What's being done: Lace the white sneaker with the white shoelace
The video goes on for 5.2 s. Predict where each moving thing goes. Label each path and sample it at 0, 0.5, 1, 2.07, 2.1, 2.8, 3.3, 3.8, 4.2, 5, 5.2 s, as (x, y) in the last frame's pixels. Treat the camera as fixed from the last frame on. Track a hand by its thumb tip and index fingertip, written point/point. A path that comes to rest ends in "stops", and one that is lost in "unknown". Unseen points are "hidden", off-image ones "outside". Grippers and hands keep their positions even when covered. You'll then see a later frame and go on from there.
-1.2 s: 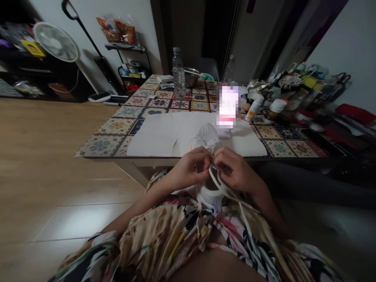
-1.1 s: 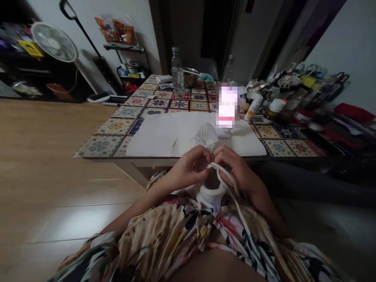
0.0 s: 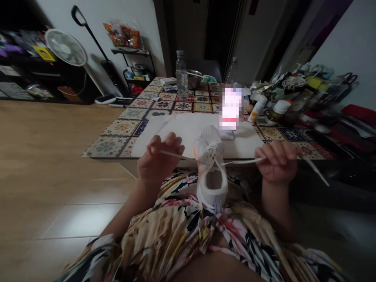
left hand: (157, 148)/(160, 155) (190, 169)/(186, 175) (219, 172)/(216, 173) (220, 166)/(211, 169) (219, 166)/(211, 168) (172, 135)/(168, 142) (199, 165)/(197, 172) (207, 161)/(205, 164) (216, 165)/(213, 159) (216, 165)/(217, 165) (215, 164)/(217, 162)
right hand: (295, 149)/(284, 163) (253, 149)/(243, 150) (217, 173)/(216, 176) (218, 173)/(214, 172) (218, 173)/(212, 173) (285, 150)/(274, 162) (226, 167)/(225, 168) (238, 166)/(234, 168) (219, 160)/(217, 160) (220, 161)/(217, 159) (220, 163)/(214, 160)

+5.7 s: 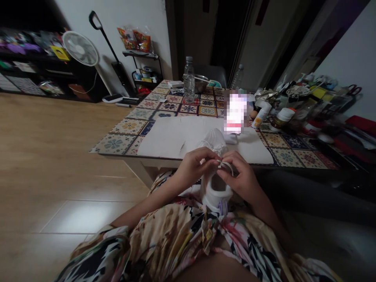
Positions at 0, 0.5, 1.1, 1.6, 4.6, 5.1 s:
white shoelace: (222, 163) (219, 166) (219, 163) (219, 165) (197, 156) (203, 172)
white sneaker: (216, 172) (216, 172) (217, 170) (218, 169) (195, 159) (204, 165)
left hand: (218, 162)/(218, 164) (221, 160)/(213, 164) (212, 157)/(210, 154) (218, 173)/(219, 168) (184, 161)/(194, 135) (152, 180)/(160, 178)
right hand: (219, 169)/(220, 168) (223, 173)/(220, 177) (223, 179)/(226, 169) (224, 173)/(221, 177) unknown

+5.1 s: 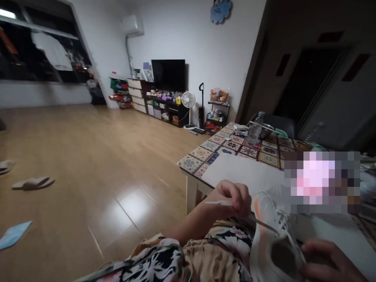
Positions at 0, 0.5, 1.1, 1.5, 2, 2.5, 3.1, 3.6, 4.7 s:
white shoelace: (281, 229) (298, 239) (303, 262) (294, 241) (301, 244) (288, 227) (284, 229) (294, 231) (294, 227)
white sneaker: (272, 221) (284, 236) stops
left hand: (235, 210)/(230, 210) outside/(303, 267) (317, 281)/(302, 276) (306, 258)/(298, 252) (303, 241)/(290, 240) (256, 185)/(247, 190) (261, 230)/(256, 230) (296, 235)/(285, 234) (300, 237)/(289, 230)

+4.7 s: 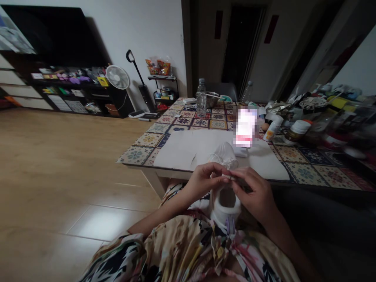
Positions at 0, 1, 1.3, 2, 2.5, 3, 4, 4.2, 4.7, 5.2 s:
white shoelace: (230, 175) (231, 173) (230, 176) (229, 177) (230, 182) (230, 185) (229, 175) stops
left hand: (232, 181)/(228, 178) (232, 177)/(227, 176) (233, 180)/(228, 178) (231, 167)/(222, 160) (226, 191)/(226, 183) (225, 188)/(227, 186) (182, 152)/(183, 166) (166, 154)/(168, 164) (145, 149)/(151, 160) (141, 146)/(152, 160)
right hand: (233, 181)/(228, 177) (234, 185)/(226, 184) (232, 183)/(229, 186) (231, 194)/(232, 200) (238, 197)/(236, 203) (237, 186)/(229, 184) (281, 175)/(276, 191) (271, 168)/(265, 184) (260, 209)/(262, 215) (252, 182)/(249, 183)

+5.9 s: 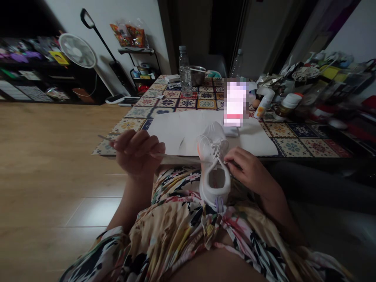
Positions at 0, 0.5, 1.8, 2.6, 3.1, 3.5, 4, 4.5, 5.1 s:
white shoelace: (217, 156) (216, 159) (223, 162) (220, 164) (216, 159) (216, 160) (216, 161) (217, 159) (218, 159)
left hand: (107, 131)/(125, 149) (93, 145)/(118, 155) (226, 180)/(227, 179) (223, 173)/(217, 172) (175, 128)/(172, 134) (201, 158)/(202, 162) (198, 163)/(194, 167) (214, 163)/(211, 165) (222, 163)/(215, 160)
right hand: (228, 164)/(223, 166) (301, 175)/(284, 179) (230, 165)/(236, 157) (223, 178)/(216, 177) (281, 141)/(271, 151) (230, 162)/(234, 172) (236, 173)/(239, 175) (229, 159)/(226, 160) (219, 163)/(219, 161)

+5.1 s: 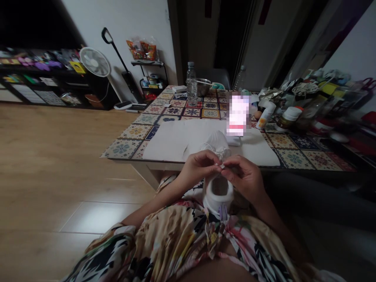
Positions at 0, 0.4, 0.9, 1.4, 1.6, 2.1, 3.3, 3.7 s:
white shoelace: (222, 166) (223, 166) (222, 165) (221, 165) (222, 165) (217, 166) (208, 170) (207, 167)
white sneaker: (218, 173) (218, 173) (218, 173) (218, 173) (218, 173) (218, 173) (214, 180) (214, 181)
left hand: (226, 171)/(218, 167) (227, 172)/(218, 170) (225, 169)/(218, 169) (223, 167)/(216, 167) (223, 167)/(216, 167) (218, 156)/(211, 161) (223, 181)/(217, 180) (222, 184)/(215, 180)
right hand: (222, 170)/(222, 169) (226, 165)/(227, 163) (224, 166)/(221, 169) (222, 173)/(222, 172) (223, 170)/(223, 170) (220, 185)/(222, 191) (224, 179)/(217, 177) (221, 178)/(221, 182)

